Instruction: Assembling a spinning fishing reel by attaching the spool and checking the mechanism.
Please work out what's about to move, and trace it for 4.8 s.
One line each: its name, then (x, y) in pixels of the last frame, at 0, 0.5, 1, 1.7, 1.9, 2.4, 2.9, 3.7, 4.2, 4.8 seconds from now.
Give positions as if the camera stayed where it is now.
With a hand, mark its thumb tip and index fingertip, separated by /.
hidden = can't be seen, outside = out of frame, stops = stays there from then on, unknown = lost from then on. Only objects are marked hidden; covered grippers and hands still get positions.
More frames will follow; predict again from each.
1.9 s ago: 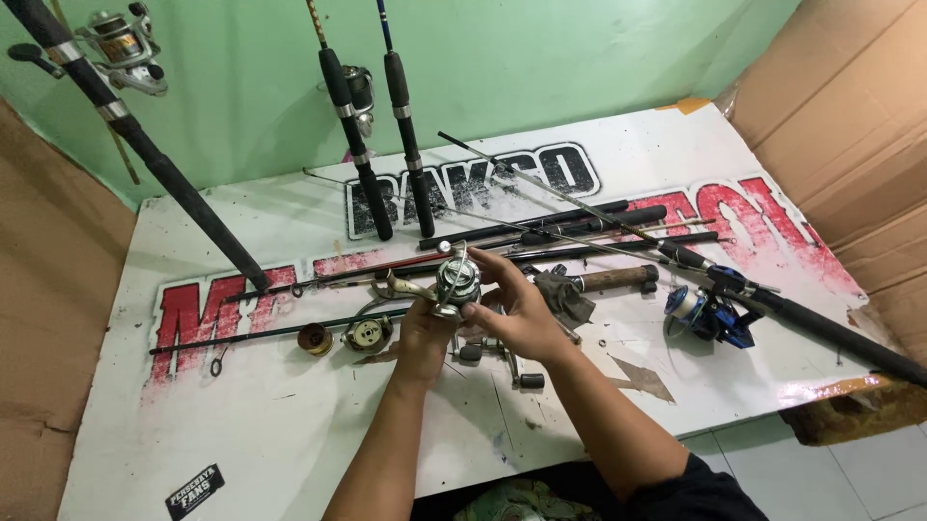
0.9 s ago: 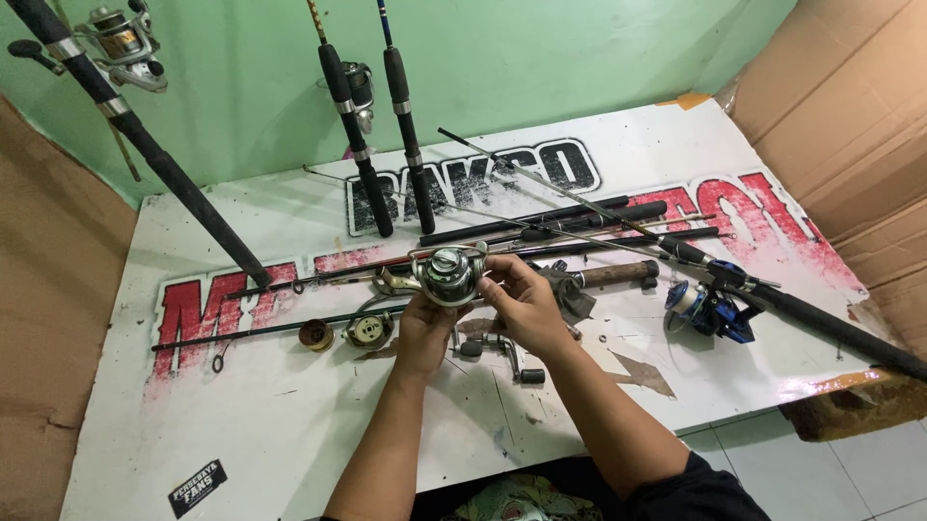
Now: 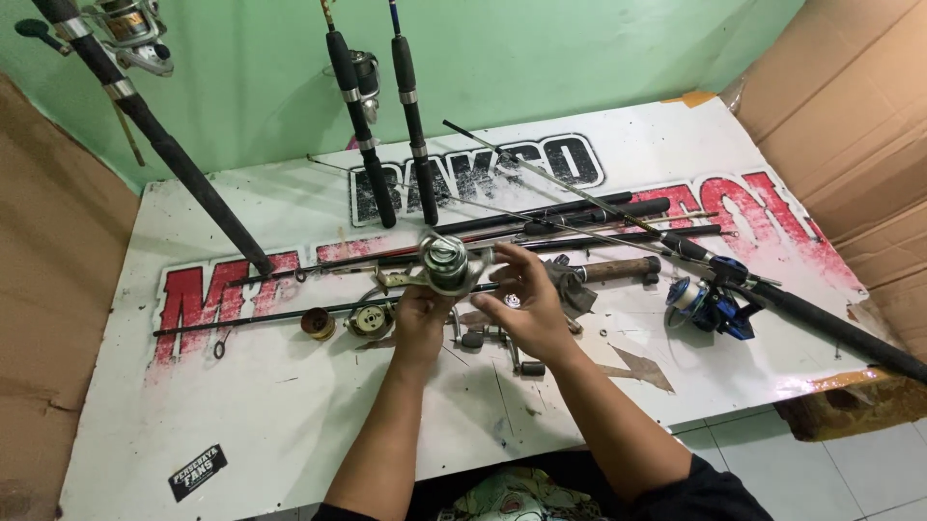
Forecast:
left hand: (444, 295)/(445, 288) (466, 286)/(462, 294) (444, 289)/(440, 278) (456, 298)/(454, 287) stops
right hand: (468, 300)/(493, 243) (474, 290)/(478, 257) (477, 312)/(481, 327) (462, 290)/(472, 251) (456, 335)/(456, 320) (491, 294)/(488, 279) (468, 294)/(489, 243) (477, 313)/(481, 326) (471, 292)/(487, 248) (465, 324)/(465, 326)

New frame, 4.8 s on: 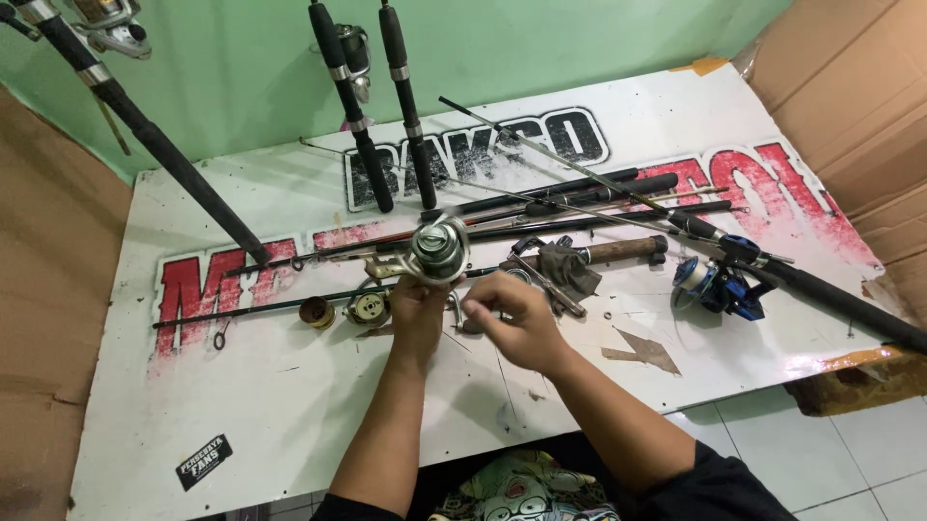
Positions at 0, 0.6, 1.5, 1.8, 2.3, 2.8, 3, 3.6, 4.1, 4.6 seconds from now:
right hand: (461, 308)/(462, 311) (465, 281)/(486, 228) (474, 292)/(470, 285) (480, 276)/(489, 246) (467, 276)/(483, 232) (473, 270)/(487, 225) (472, 272)/(483, 223) (465, 320)/(461, 315) (489, 274)/(486, 253) (480, 269)/(479, 241)

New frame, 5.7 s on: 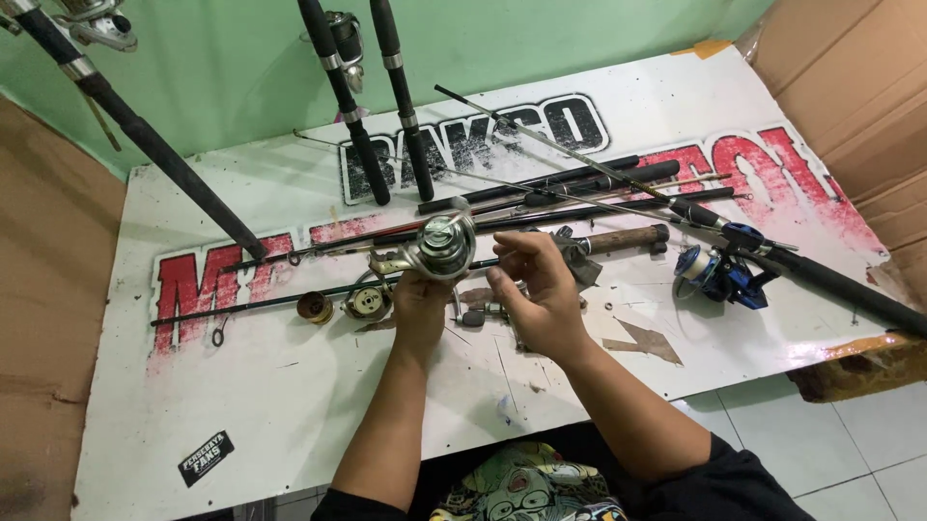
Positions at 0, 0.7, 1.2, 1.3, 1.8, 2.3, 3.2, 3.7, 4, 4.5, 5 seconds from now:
silver spinning reel: (442, 247) (444, 250) (442, 247) (440, 246) (453, 254) (435, 246) (437, 257) (443, 261) (447, 259) (417, 245) (427, 251)
left hand: (455, 275)/(454, 264) (464, 283)/(461, 282) (460, 273)/(451, 261) (464, 271)/(454, 258) (470, 273)/(456, 287) (453, 273)/(451, 265) (451, 285)/(446, 271) (460, 285)/(449, 268) (466, 285)/(457, 277) (439, 271)/(431, 257) (440, 276)/(436, 261)
right hand: (487, 268)/(491, 234) (432, 369)/(421, 365) (491, 286)/(486, 277) (497, 278)/(490, 267) (482, 269)/(487, 239) (461, 337)/(456, 332) (474, 303)/(489, 251) (474, 273)/(493, 218) (457, 286)/(478, 211) (451, 353)/(444, 345) (504, 304)/(503, 280)

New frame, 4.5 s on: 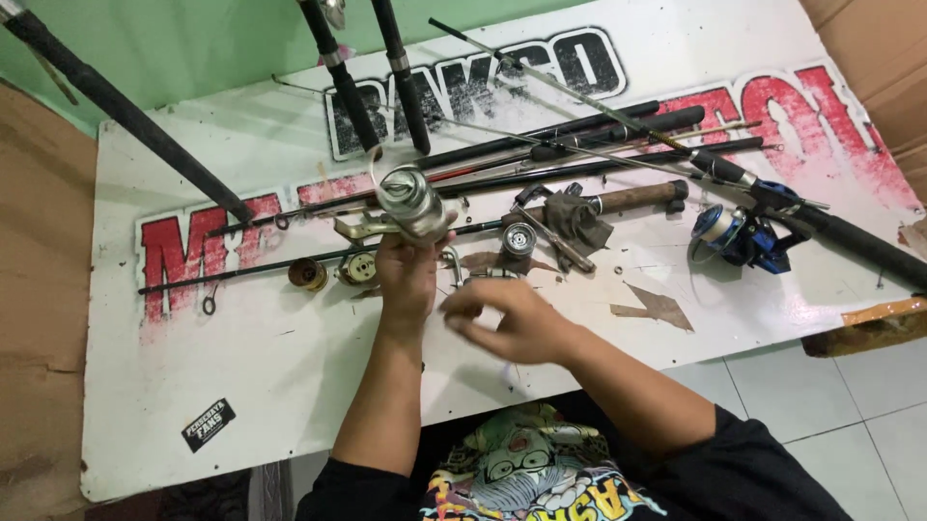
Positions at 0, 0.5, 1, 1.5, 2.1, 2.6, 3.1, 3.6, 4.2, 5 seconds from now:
silver spinning reel: (408, 205) (420, 211) (431, 199) (452, 206) (436, 192) (429, 208) (442, 212) (451, 228) (422, 217) (462, 229)
left hand: (434, 234)/(424, 218) (435, 239)/(431, 222) (441, 236)/(438, 222) (458, 230)/(457, 220) (452, 235)/(444, 208) (445, 237)/(439, 227) (455, 247)/(452, 235) (464, 253)/(459, 242) (422, 239)/(425, 225) (469, 259)/(459, 226)
right hand: (447, 324)/(439, 317) (505, 270)/(503, 244) (510, 267)/(511, 235) (479, 250)/(501, 182) (459, 294)/(461, 293) (491, 255)/(487, 239) (491, 243)/(508, 185) (473, 249)/(478, 183) (450, 327)/(444, 310) (466, 273)/(489, 195)

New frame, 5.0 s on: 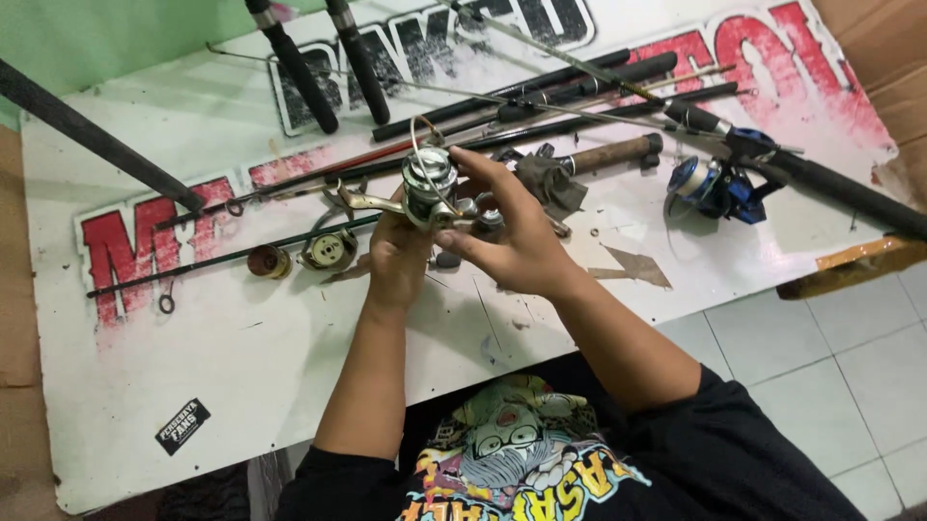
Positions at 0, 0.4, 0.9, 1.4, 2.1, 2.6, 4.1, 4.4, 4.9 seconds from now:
silver spinning reel: (427, 188) (427, 198) (424, 210) (391, 198) (400, 189) (428, 171) (419, 180) (421, 179) (423, 186)
gray-brown rag: (550, 185) (550, 185) (550, 185) (545, 172) (554, 140) (459, 202) (423, 210) (427, 207) (435, 200)
left hand: (438, 221)/(425, 185) (415, 229)/(395, 173) (426, 243)/(399, 190) (384, 213)/(366, 179) (370, 210)/(373, 182) (410, 197)/(394, 165) (396, 190)/(400, 143) (404, 195)/(411, 153) (419, 202)/(422, 156)
right hand: (435, 238)/(453, 147) (458, 227)/(452, 162) (468, 208)/(461, 170) (521, 176)/(522, 155) (572, 148)/(575, 140) (449, 185)/(443, 175) (435, 222)/(414, 214) (437, 224)/(422, 209) (444, 207)/(432, 193)

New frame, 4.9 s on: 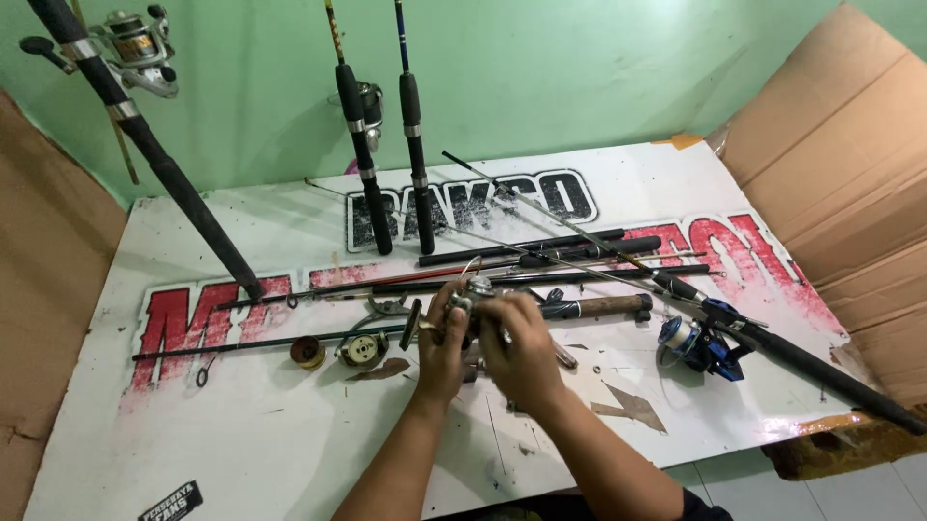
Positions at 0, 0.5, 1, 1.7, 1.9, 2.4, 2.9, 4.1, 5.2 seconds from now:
left hand: (464, 311)/(468, 280) (461, 316)/(458, 276) (440, 313)/(458, 281) (430, 301)/(449, 278) (427, 301)/(445, 283) (433, 303)/(456, 298) (443, 304)/(433, 288) (448, 308)/(451, 291) (448, 310)/(448, 296)
right hand: (482, 319)/(476, 305) (491, 316)/(480, 313) (491, 318)/(483, 316) (489, 323)/(478, 318) (482, 332)/(471, 329) (476, 338)/(469, 333) (477, 319)/(470, 316) (482, 316)/(467, 311) (474, 323)/(460, 313)

